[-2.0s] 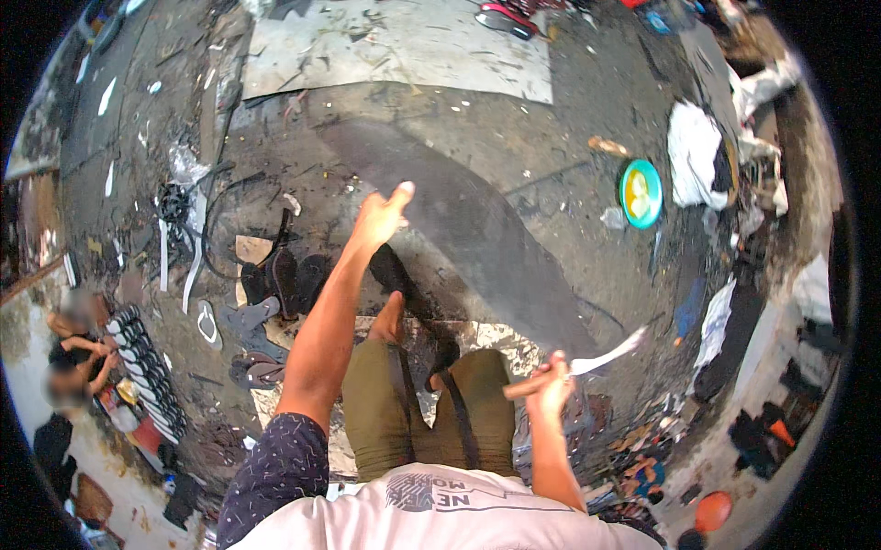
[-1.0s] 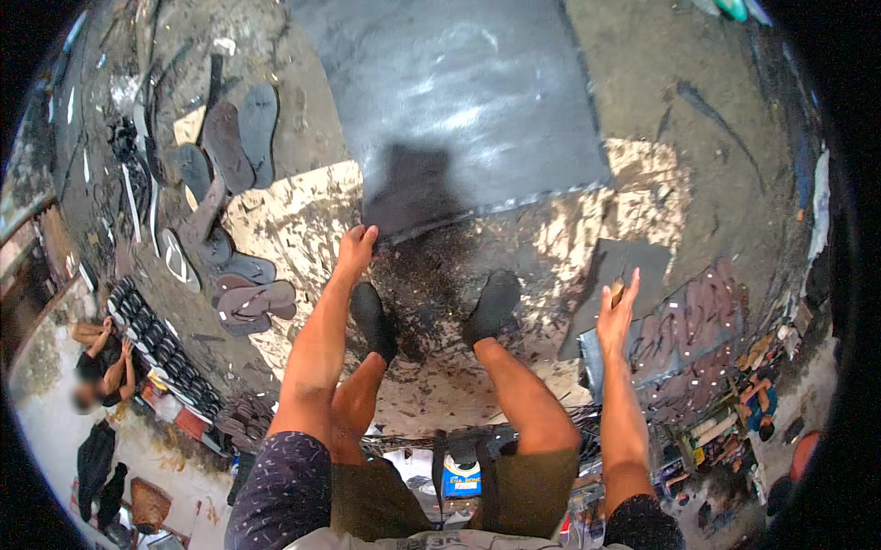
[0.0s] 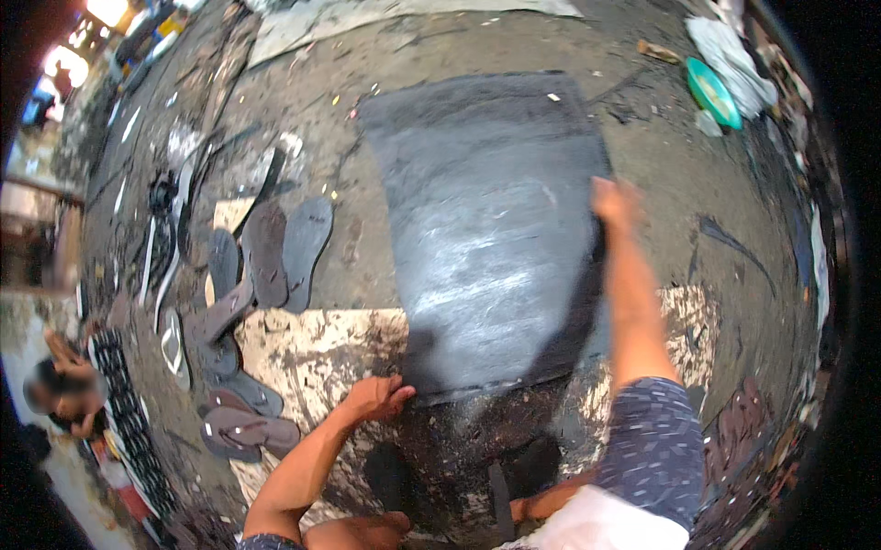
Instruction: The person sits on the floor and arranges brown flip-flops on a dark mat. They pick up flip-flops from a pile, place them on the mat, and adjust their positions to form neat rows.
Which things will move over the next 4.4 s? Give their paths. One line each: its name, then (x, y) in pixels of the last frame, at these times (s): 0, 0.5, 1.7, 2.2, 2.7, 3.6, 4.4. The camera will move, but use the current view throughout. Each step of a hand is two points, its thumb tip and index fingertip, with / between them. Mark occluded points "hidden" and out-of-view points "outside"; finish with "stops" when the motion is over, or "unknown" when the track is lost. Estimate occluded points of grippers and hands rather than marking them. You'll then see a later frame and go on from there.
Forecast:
dark rubber mat: (496, 234) (516, 262) (516, 262) (516, 262) (516, 262) (527, 265) (583, 271)
brown flip-flop: hidden hidden hidden (449, 229) (457, 307) (596, 324) (646, 337)
brown flip-flop: (306, 250) (306, 250) (437, 298) (221, 284) (278, 305) (306, 336) (306, 336)
left hand: (414, 392)/(394, 397) (253, 267)/(229, 258) (366, 360)/(398, 335) (213, 324)/(229, 302) (315, 338)/(276, 303) (423, 313)/(408, 302) (548, 358)/(534, 367)
right hand: (593, 186)/(610, 179) (630, 311)/(642, 294) (499, 266)/(501, 254) (475, 274)/(489, 235) (492, 357)/(504, 308) (606, 365)/(605, 353) (652, 372)/(648, 364)

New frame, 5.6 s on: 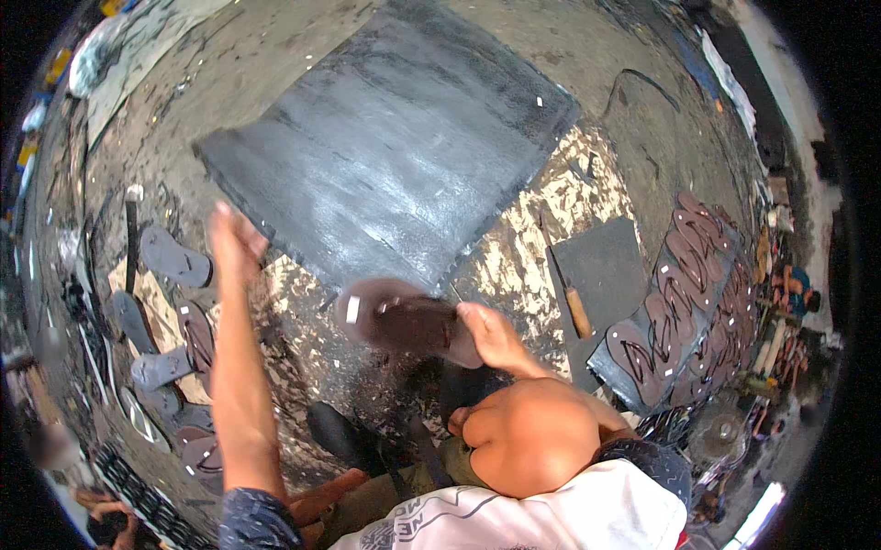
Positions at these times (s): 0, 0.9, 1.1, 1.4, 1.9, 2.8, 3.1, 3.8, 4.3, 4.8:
dark rubber mat: (392, 151) (359, 172) (340, 163) stops
brown flip-flop: (410, 322) (342, 245) (353, 201) (368, 226) (335, 269) stops
brown flip-flop: (204, 454) (204, 454) (204, 454) (204, 454) (204, 454) (204, 454) (204, 454) (204, 454) (205, 453) (240, 416)
left hand: (230, 207)/(238, 212) (302, 326)/(293, 326) (354, 308)/(317, 288) (317, 302)/(304, 292) (296, 308)/(291, 306) (197, 338)/(161, 350) (179, 362)/(170, 380) (121, 313)/(103, 307) (196, 446)/(178, 444) (234, 450)/(241, 472)
right hand: (462, 310)/(456, 314) (397, 215)/(402, 182) (421, 191)/(430, 164) (430, 207)/(437, 179) (377, 241)/(379, 213) (410, 207)/(411, 191) (400, 206)/(396, 190) (408, 101)/(393, 81) (204, 422)/(159, 400) (208, 398)/(213, 387)

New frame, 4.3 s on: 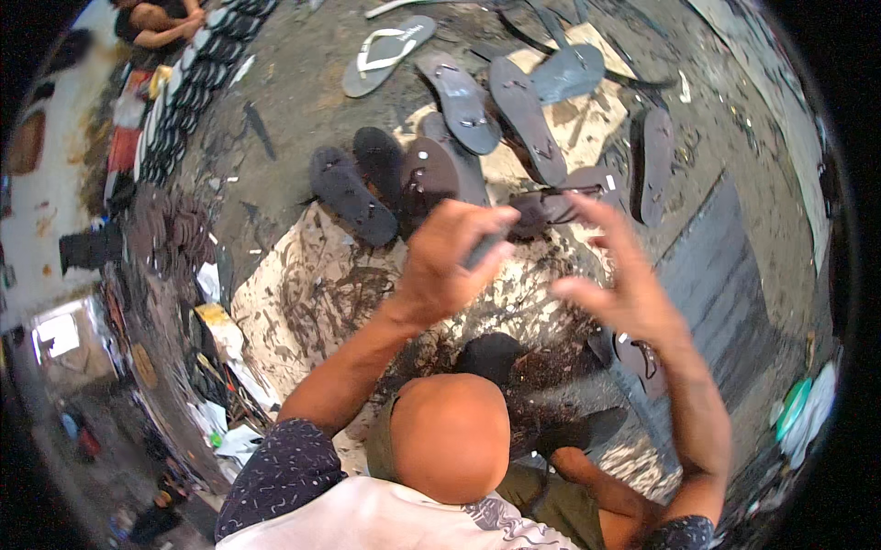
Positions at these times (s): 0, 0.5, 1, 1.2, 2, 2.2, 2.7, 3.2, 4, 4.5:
brown flip-flop: (380, 162) (380, 162) (387, 162) (417, 166) (361, 187) (327, 161) (722, 344) (666, 334) (653, 323) (653, 323)
brown flip-flop: (652, 162) (652, 162) (652, 162) (652, 162) (652, 162) (652, 162) (652, 162) (652, 162) (652, 155) (726, 274)
brown flip-flop: (428, 179) (428, 179) (435, 204) (472, 180) (547, 152) (444, 170) stops
brown flip-flop: (475, 247) (500, 264) (521, 257) stops
grey-soled flip-flop: (461, 162) (461, 162) (461, 162) (480, 171) (572, 219) (483, 214) (474, 213) (465, 212) stops
grey-soled flip-flop: (352, 195) (362, 184) (406, 211) stops
left hand: (503, 248)/(506, 219) (386, 199)/(343, 200) (422, 175)/(361, 162) (419, 171)/(422, 184) (345, 186)/(346, 166) (327, 167)/(299, 150) (728, 311)/(701, 307) (644, 293)/(640, 277) (650, 173)/(632, 155) (706, 297)/(699, 284)
right hand: (565, 289)/(580, 199) (539, 235)/(534, 225) (463, 236)/(487, 191) (440, 252)/(496, 189) (581, 253)/(565, 206) (499, 258)/(500, 229) (759, 373)/(768, 339) (681, 367)/(690, 354) (703, 350)/(714, 342) (680, 334)/(721, 314)

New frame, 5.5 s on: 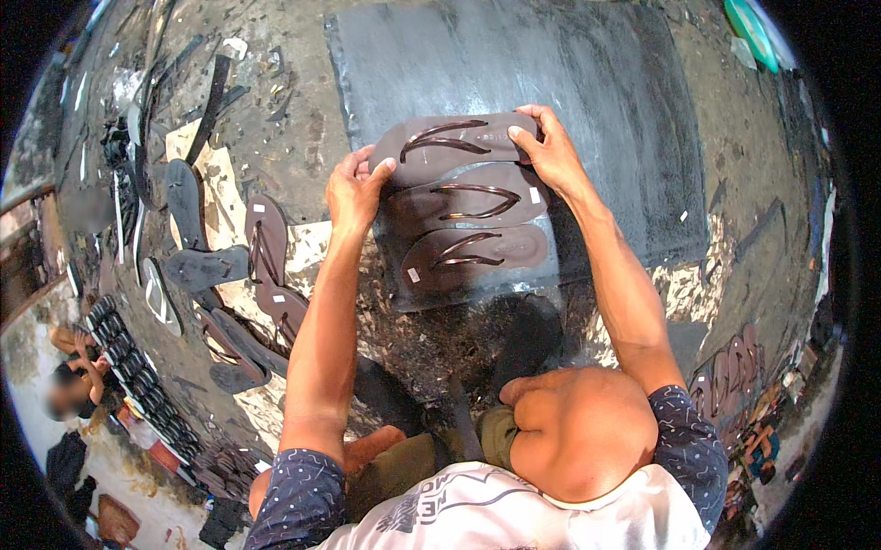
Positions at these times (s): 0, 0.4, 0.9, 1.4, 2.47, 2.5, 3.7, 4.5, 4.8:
brown flip-flop: (454, 146) (460, 137) (436, 154) stops
brown flip-flop: (192, 292) (192, 292) (192, 292) (192, 292) (192, 292) (192, 292) (183, 294) (437, 70) (446, 72)
brown flip-flop: (227, 346) (227, 346) (227, 346) (224, 342) (245, 367) (245, 366) (292, 398) stops
grey-soled flip-flop: (251, 344) (251, 344) (251, 344) (251, 344) (258, 317) (256, 315) (298, 350) stops
left hand: (390, 163)/(372, 150) (350, 175)/(312, 158) (335, 310)/(279, 281) (259, 354)/(224, 360) (245, 377)/(253, 354) (246, 378)/(256, 356) (227, 289)/(193, 293) (325, 98)/(335, 90) (365, 97)/(359, 93)
right hand: (511, 132)/(517, 117) (529, 131)/(544, 107) (454, 132)/(456, 104) (437, 183)/(423, 159) (293, 337)/(265, 338) (295, 337)/(267, 339) (239, 237)/(216, 226) (517, 43)/(540, 19) (512, 68)/(537, 56)

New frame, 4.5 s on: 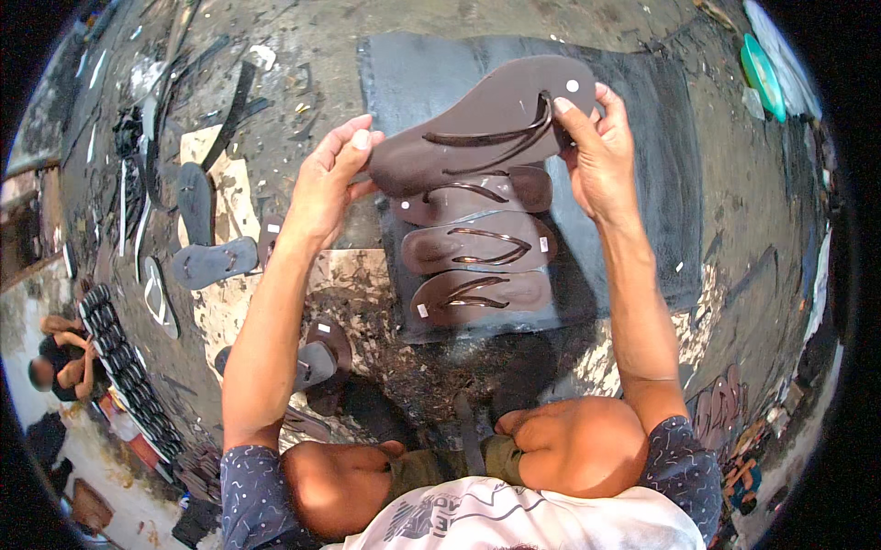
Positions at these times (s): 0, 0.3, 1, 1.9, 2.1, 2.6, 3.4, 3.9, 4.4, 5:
brown flip-flop: (482, 126) (477, 120) (460, 139) (381, 115) stops
brown flip-flop: (215, 261) (215, 261) (215, 261) (302, 178) (437, 66) (457, 88) (423, 90) stops
brown flip-flop: (195, 203) (195, 203) (195, 203) (195, 203) (195, 203) (195, 203) (209, 201) (275, 108) (544, 267) (539, 259)
left hand: (363, 133)/(369, 121) (395, 130)/(387, 123) (391, 152)/(378, 148) (216, 145)/(215, 131) (329, 80)/(329, 80) (381, 104)/(371, 105) (215, 214)/(182, 223) (217, 169)/(237, 154) (470, 264)/(460, 255) (466, 265)/(450, 264)
right hand: (555, 105)/(577, 80) (539, 118)/(562, 107) (526, 136)/(542, 114) (383, 213)/(345, 175) (504, 65)/(518, 43) (509, 79)/(516, 64) (547, 170)/(542, 163) (470, 151)/(492, 98) (597, 270)/(604, 252) (582, 267)/(594, 245)

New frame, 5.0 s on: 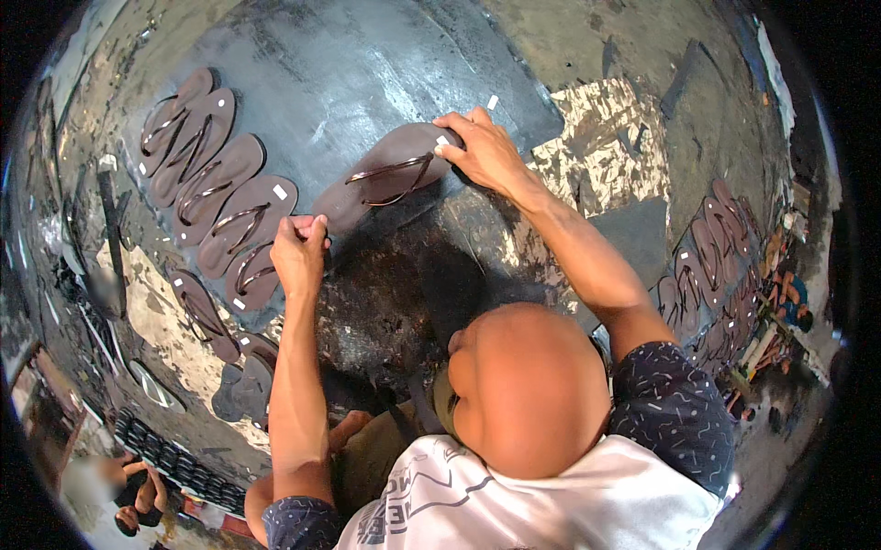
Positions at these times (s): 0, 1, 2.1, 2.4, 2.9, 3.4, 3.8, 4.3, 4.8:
brown flip-flop: (204, 315) (216, 326) (350, 124) (354, 134) (342, 137) stops
brown flip-flop: (294, 430) (294, 430) (294, 430) (294, 430) (294, 430) (294, 430) (294, 430) (275, 445) (120, 311)
grey-soled flip-flop: (252, 389) (252, 389) (252, 389) (252, 389) (255, 389) (258, 390) (199, 375) (209, 383) (209, 383)
left hand: (322, 222)/(312, 229) (148, 280)/(160, 247) (295, 180)/(281, 175) (299, 185)/(288, 184) (289, 197)/(269, 185) (278, 407)/(233, 379) (231, 387)/(200, 391) (288, 463)/(285, 442) (157, 378)/(159, 350)
right hand: (441, 156)/(444, 128) (160, 323)/(106, 275) (405, 88)/(403, 67) (406, 103)/(405, 82) (343, 76)/(339, 43) (334, 73)/(337, 31) (315, 115)/(308, 76) (307, 96)/(296, 62) (278, 429)/(232, 394)

